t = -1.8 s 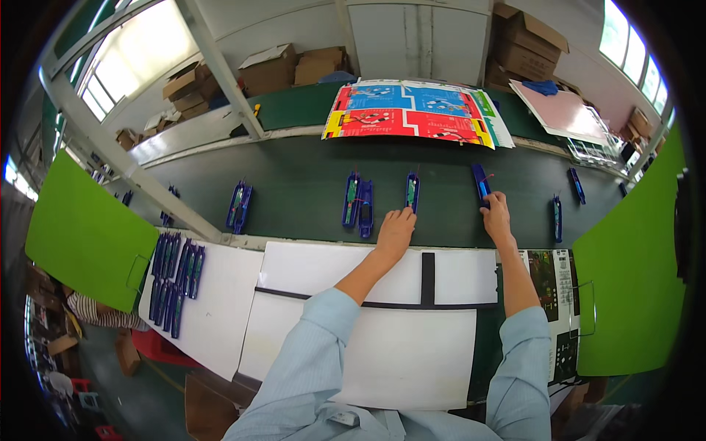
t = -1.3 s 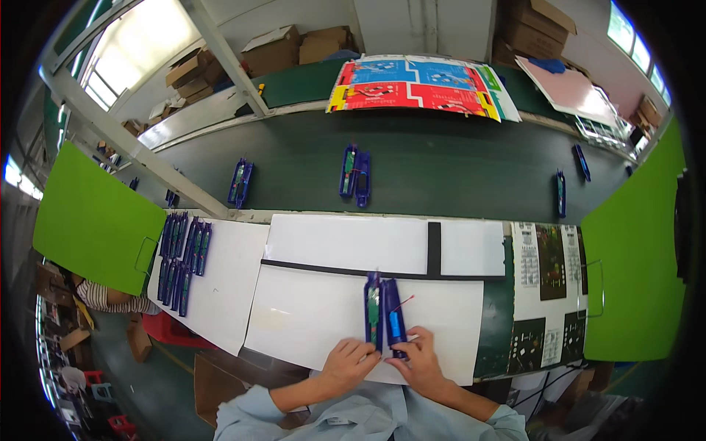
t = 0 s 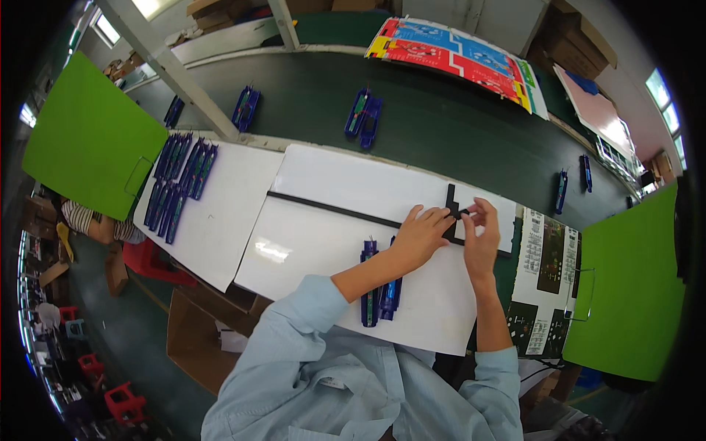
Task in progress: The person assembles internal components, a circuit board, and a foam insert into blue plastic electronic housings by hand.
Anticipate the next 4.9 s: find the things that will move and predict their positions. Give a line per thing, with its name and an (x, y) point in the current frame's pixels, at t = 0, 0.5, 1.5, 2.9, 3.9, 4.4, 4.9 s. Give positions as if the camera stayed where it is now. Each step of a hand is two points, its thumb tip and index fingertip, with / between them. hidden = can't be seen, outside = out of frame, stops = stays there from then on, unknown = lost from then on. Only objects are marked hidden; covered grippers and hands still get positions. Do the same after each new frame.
blue housing with green circuit board: (370, 284) (373, 272) (371, 271) (364, 279) (363, 271) (362, 265) (359, 264)
blue housing with battery: (390, 291) (397, 270) (388, 272) (383, 289) (376, 285) (373, 286) (371, 285)
small black foam insert: (461, 214) (404, 289) (388, 289) hidden hidden hidden hidden
left hand: (445, 242)/(452, 221) (388, 324)/(396, 312) (386, 324)/(390, 314) (375, 269)/(379, 265) (359, 300)/(364, 292) (367, 327)/(365, 305) (366, 327)/(364, 306)
right hand: (467, 217)/(476, 200) (411, 286)/(414, 263) (403, 275)/(410, 252) (381, 276)/(383, 263) (368, 283)/(369, 277) stops

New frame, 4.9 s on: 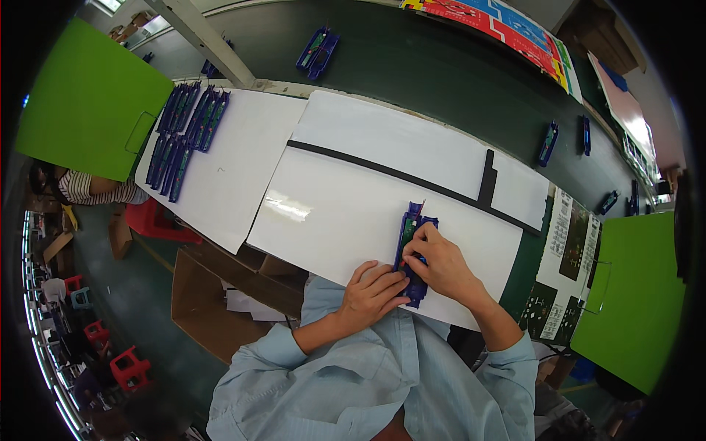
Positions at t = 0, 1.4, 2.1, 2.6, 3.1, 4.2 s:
blue housing with green circuit board: (407, 238) (438, 123) (429, 64) stops
blue housing with battery: (420, 263) (449, 145) (443, 75) stops
blue housing with green circuit board: (547, 144) (547, 144) (547, 144) (522, 111) (392, 237) (372, 240)
blue housing with battery: (585, 135) (585, 135) (568, 118) (541, 142) (407, 243) (399, 252)
left hand: (405, 301)/(406, 280) (427, 183)/(428, 171) (439, 190)/(450, 176) (498, 145)/(502, 141) (374, 297)/(379, 286) (457, 208)/(472, 193)
right hand: (409, 260)/(411, 255) (439, 164)/(440, 138) (548, 133)/(562, 126) (522, 172)/(529, 168) (384, 291)/(400, 273) (493, 183)/(502, 169)

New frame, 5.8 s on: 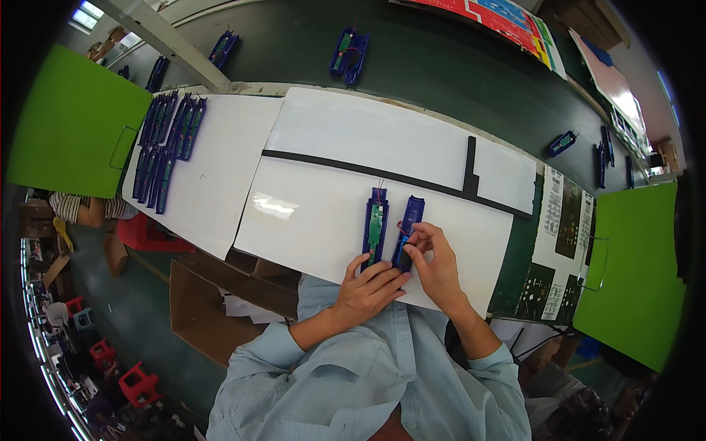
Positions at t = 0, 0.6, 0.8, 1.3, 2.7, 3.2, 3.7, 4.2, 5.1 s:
blue housing with green circuit board: (375, 229) (373, 229) (375, 225) (374, 227) (364, 235) (364, 231) (357, 228) stops
blue housing with battery: (408, 234) (405, 238) (406, 246) (407, 247) (385, 250) (381, 254) (373, 250) (367, 246) (379, 244)
left hand: (401, 294)/(406, 277) (397, 294)/(403, 277) (387, 248)/(394, 231) (394, 241)/(395, 236) (364, 264)/(370, 256) (374, 293)/(375, 274) (372, 293)/(373, 276) (368, 294)/(369, 276) (363, 298)/(365, 285)
right hand: (407, 249)/(415, 226) (402, 235)/(406, 227) (408, 242)/(408, 236) (404, 243)/(405, 238) (375, 248)/(375, 241) (379, 247)/(380, 243) (374, 247)/(374, 242) (374, 248)/(372, 243) (381, 294)/(387, 246)

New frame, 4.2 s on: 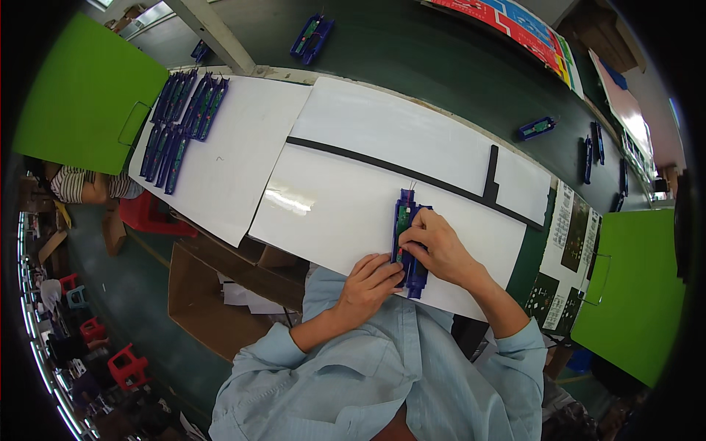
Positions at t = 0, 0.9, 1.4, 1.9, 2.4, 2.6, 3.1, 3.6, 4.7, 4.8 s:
blue housing with green circuit board: (403, 229) (417, 233) (473, 66) (445, 29) stops
blue housing with battery: (418, 252) (436, 252) (482, 85) (459, 41) stops
blue housing with green circuit board: (535, 128) (535, 128) (535, 128) (520, 111) (431, 74) (263, 96) (226, 103) (235, 106) stops
blue housing with green circuit board: (587, 159) (587, 159) (587, 159) (587, 159) (587, 159) (587, 159) (587, 159) (566, 127) (424, 253) (424, 253)
blue housing with battery: (597, 142) (597, 142) (597, 142) (597, 142) (597, 142) (597, 142) (597, 142) (597, 142) (570, 121) (557, 133)
left hand: (397, 291)/(400, 274) (393, 294)/(397, 283) (432, 113)/(432, 105) (493, 124)/(496, 108) (402, 98)/(407, 84) (259, 123)/(259, 110) (219, 132)/(213, 120) (399, 243)/(413, 231) (406, 185)/(412, 163) (402, 179)/(406, 161)
right hand: (408, 248)/(407, 244) (410, 292)/(421, 247) (436, 107)/(436, 86) (523, 132)/(528, 121) (472, 168)/(475, 154) (467, 167)/(468, 154) (466, 168)/(469, 151) (549, 137)/(567, 133) (555, 144)/(561, 135) (535, 175)/(543, 162)

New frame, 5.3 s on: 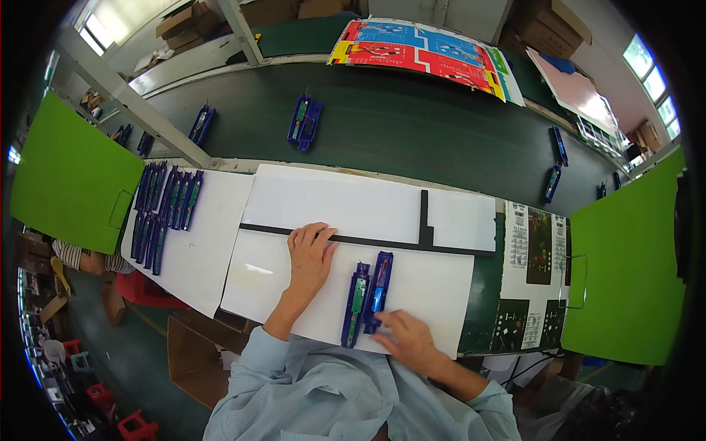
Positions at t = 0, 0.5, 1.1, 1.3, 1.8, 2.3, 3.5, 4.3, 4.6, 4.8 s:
blue housing with battery: (378, 292) (369, 306) (369, 306) (369, 306) (372, 291) (372, 292) (376, 313) (372, 323) (365, 327) (364, 327)
small black foam insert: (430, 235) (431, 233) (438, 249) (410, 289) (378, 308) (378, 308) hidden hidden hidden hidden
left hand: (334, 244)/(334, 232) (412, 251)/(429, 242) (410, 248)/(423, 237) (386, 297)/(391, 286) (380, 340)/(382, 325) (380, 340)/(381, 326) (368, 294)/(370, 289) (358, 330)/(360, 321) (358, 331)/(361, 322) (365, 347)/(364, 333)
right hand: (381, 330)/(384, 315) (438, 240)/(436, 216) (447, 247)/(455, 232) (422, 282)/(427, 265) (386, 298)/(388, 282) (385, 299)/(388, 283) (377, 298)/(378, 292) (363, 311)/(360, 306) (365, 309)/(363, 305) (368, 310)/(368, 306)

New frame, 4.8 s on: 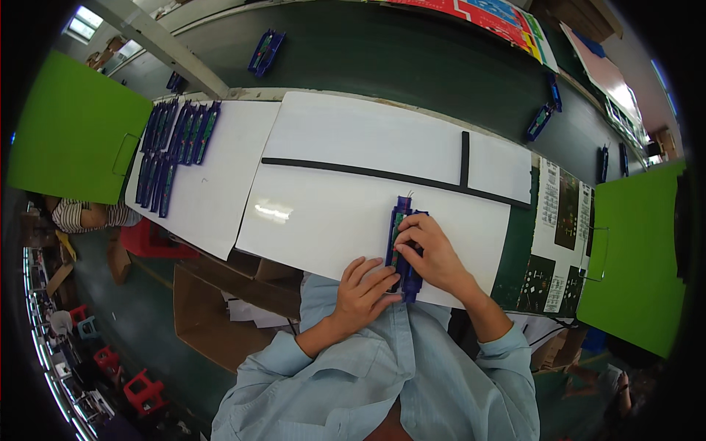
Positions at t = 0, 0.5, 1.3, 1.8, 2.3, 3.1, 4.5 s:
blue housing with green circuit board: (397, 238) (395, 233) (401, 239) (460, 71) (452, 50) stops
blue housing with battery: (414, 258) (410, 256) (422, 261) (473, 87) (470, 62) stops
blue housing with green circuit board: (537, 122) (537, 122) (537, 122) (537, 122) (531, 107) (490, 135) (398, 263)
blue housing with battery: (554, 93) (554, 93) (554, 93) (554, 93) (551, 79) (533, 145) (422, 250)
left hand: (394, 290)/(395, 274) (398, 296)/(398, 277) (393, 300)/(394, 286) (427, 128)/(428, 118) (494, 132)/(504, 118) (467, 192)/(472, 184) (442, 207)/(449, 195)
right hand: (401, 248)/(402, 244) (401, 255)/(402, 251) (402, 294)/(413, 252) (437, 106)/(447, 89) (534, 102)/(538, 91) (491, 195)/(499, 180) (486, 182)/(490, 167)

